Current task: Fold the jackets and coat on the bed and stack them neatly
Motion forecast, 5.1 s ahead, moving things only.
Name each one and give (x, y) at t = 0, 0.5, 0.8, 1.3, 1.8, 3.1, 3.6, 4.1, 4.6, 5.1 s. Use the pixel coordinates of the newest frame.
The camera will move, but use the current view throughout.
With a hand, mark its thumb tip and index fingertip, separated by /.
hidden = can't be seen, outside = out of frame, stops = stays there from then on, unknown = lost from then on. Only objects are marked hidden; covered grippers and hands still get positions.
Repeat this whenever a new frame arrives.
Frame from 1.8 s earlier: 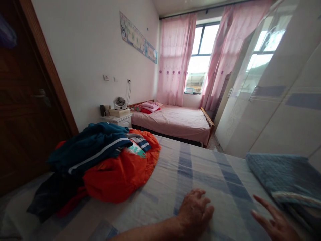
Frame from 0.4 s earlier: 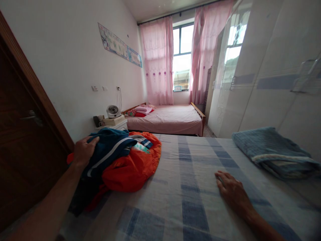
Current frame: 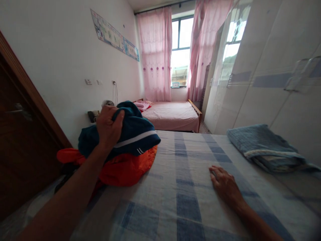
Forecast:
teal varsity jacket with gray sleeves: (124, 133) (146, 153) (173, 184) (177, 185) (173, 184) (207, 182) (199, 186) (189, 191) (187, 193) (192, 197)
left hand: (125, 113)/(125, 115) (160, 123)/(162, 123) (212, 176)/(215, 171) (144, 176)/(145, 165) (143, 155)/(142, 152) (193, 188)/(196, 168) (180, 178)/(186, 163) (138, 141)/(141, 144) (164, 170)/(162, 167) (168, 173)/(162, 178)
right hand: (213, 174)/(209, 169) (213, 174)/(209, 169) (213, 176)/(207, 169) (212, 172)/(205, 169) (196, 188)/(189, 185) (212, 183)/(204, 171) unknown

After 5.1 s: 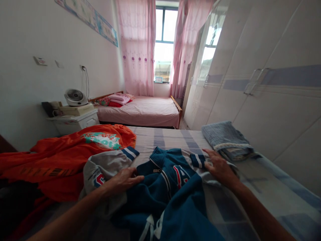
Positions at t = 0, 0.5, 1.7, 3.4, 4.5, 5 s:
teal varsity jacket with gray sleeves: (168, 194) (161, 180) (174, 174) (170, 168) (169, 174) (169, 170)
left hand: (143, 175)/(137, 180) (136, 157)/(139, 155) (154, 222)/(166, 192) (109, 138)/(110, 133) (144, 168)/(144, 167) (146, 157)/(146, 150)
right hand: (208, 161)/(204, 150) (194, 150)/(192, 152) (227, 204)/(214, 193) (176, 177)/(167, 169) (194, 152)/(192, 151) (202, 171)/(197, 173)

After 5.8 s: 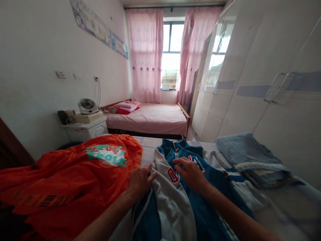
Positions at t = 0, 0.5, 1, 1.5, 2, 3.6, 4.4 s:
teal varsity jacket with gray sleeves: (186, 193) (184, 180) (181, 194) (181, 200) (188, 206) (184, 189) (193, 192)
left hand: (155, 171)/(153, 168) (146, 170)/(149, 166) (151, 169)/(151, 161) (153, 172)/(153, 162) (153, 174)/(154, 164) (160, 148)/(161, 145) (181, 171)/(183, 171)
right hand: (177, 166)/(172, 163) (161, 143)/(161, 145) (165, 159)/(168, 151) (176, 204)/(178, 185) (202, 237)/(199, 204) (240, 227)/(230, 212) (236, 161)/(229, 158)

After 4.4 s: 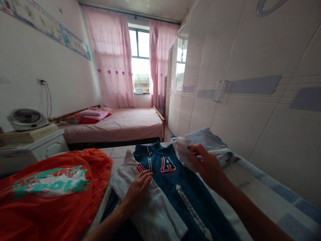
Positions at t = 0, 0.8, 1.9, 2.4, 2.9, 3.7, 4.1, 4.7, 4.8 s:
teal varsity jacket with gray sleeves: (160, 194) (159, 191) (156, 188) (155, 191) (156, 216) outside (164, 231) (154, 236) (155, 237)
left hand: (152, 175)/(155, 174) (157, 195)/(158, 189) unknown
right hand: (192, 154)/(187, 153) (191, 165)/(186, 164) (172, 145)/(173, 144) (172, 156)/(170, 148) (176, 193)/(169, 182) outside outside outside outside

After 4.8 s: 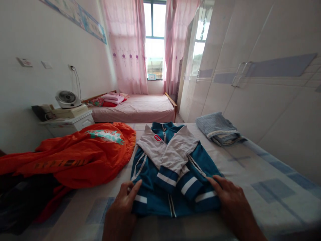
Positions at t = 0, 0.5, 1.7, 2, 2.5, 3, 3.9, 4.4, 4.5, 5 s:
teal varsity jacket with gray sleeves: (171, 167) (174, 168) (174, 169) (170, 162) (168, 153) (168, 153) (177, 173) stops
left hand: (125, 205)/(141, 180) (121, 214)/(144, 196) (171, 197)/(173, 197) (176, 186)/(178, 167) (149, 129)/(148, 128) (156, 124)/(154, 127) (134, 176)/(143, 170) (147, 147)/(146, 151) (145, 145)/(143, 151) (145, 148)/(143, 149)
right hand: (225, 193)/(209, 178) (245, 205)/(233, 191) (191, 150)/(189, 145) (186, 146)/(185, 141) (185, 128)/(184, 125) (183, 125)/(182, 126) (229, 180)/(221, 178) (202, 145)/(202, 146) (206, 144)/(205, 146) (204, 145)/(205, 146)

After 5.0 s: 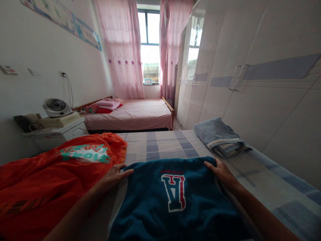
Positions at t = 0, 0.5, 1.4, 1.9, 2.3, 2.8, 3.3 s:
teal varsity jacket with gray sleeves: (173, 199) (171, 182) (168, 183) (168, 182) (180, 181) (200, 177) (197, 182)
left hand: (133, 169)/(131, 169) (130, 142)/(128, 143) (124, 177)/(123, 172) (135, 179)/(136, 182) (163, 150)/(163, 147) (206, 174)/(205, 161) (213, 196)/(210, 178)
right hand: (205, 161)/(206, 161) (207, 139)/(209, 137) (166, 167)/(163, 157) (164, 161)/(164, 150) (176, 162)/(167, 159) unknown

